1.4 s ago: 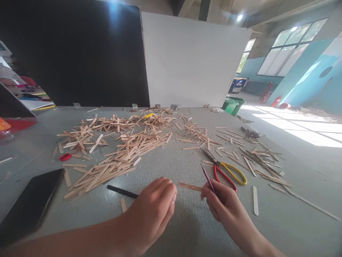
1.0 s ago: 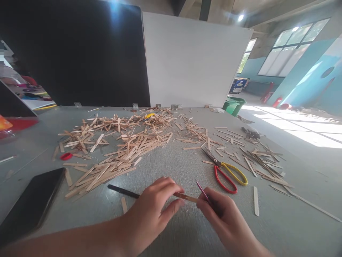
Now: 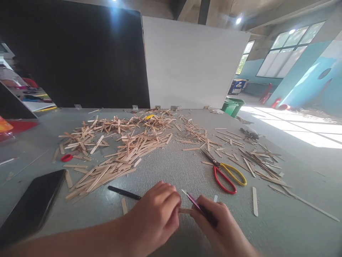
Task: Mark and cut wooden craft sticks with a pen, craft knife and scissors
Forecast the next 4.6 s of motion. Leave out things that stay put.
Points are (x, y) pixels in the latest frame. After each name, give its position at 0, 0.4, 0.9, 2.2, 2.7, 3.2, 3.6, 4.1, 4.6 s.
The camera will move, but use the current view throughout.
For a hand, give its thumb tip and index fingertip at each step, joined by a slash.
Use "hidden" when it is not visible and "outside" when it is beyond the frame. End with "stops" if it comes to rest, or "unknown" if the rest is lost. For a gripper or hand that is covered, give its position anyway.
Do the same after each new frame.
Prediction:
wooden craft stick with a slot: (184, 211) (183, 195) (162, 179) (168, 180) (167, 180) (167, 181) (167, 181) (168, 183) (171, 187)
purple craft knife: (198, 206) (203, 199) (202, 201) hidden (193, 203) (192, 204) (192, 204) (189, 204) (185, 204)
left hand: (174, 202)/(178, 214) (190, 202)/(183, 214) (166, 185)/(168, 168) (174, 185)/(174, 172) (173, 185)/(172, 172) (173, 185)/(171, 172) (173, 185)/(171, 172) (171, 189)/(171, 171) (172, 195)/(171, 175)
right hand: (189, 209)/(200, 226) (196, 201)/(190, 189) (195, 199)/(189, 194) unknown

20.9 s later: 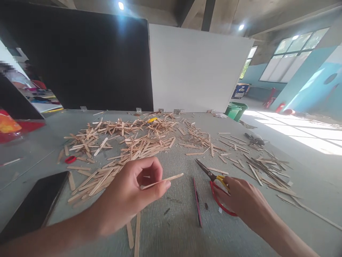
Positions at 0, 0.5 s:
left hand: (169, 181)/(158, 188) (172, 173)/(168, 180)
right hand: (216, 185)/(226, 194) (198, 202)/(200, 208)

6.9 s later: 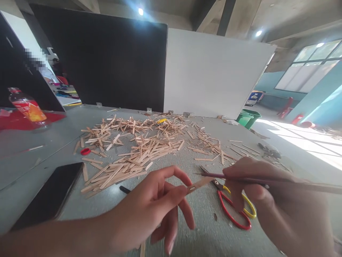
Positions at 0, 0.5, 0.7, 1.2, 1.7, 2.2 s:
purple craft knife: (267, 183) (253, 182) (254, 182) (259, 184) (264, 189) (267, 192)
left hand: (193, 182)/(194, 192) (196, 185)/(197, 197) (197, 186)/(197, 197) (195, 185)/(195, 192) (195, 188)/(197, 193) (196, 189)/(198, 194)
right hand: (245, 188)/(224, 179) (243, 192)/(217, 189) (241, 191)/(217, 191) (247, 192)/(219, 188) (238, 188)/(220, 194) (240, 206)/(215, 193)

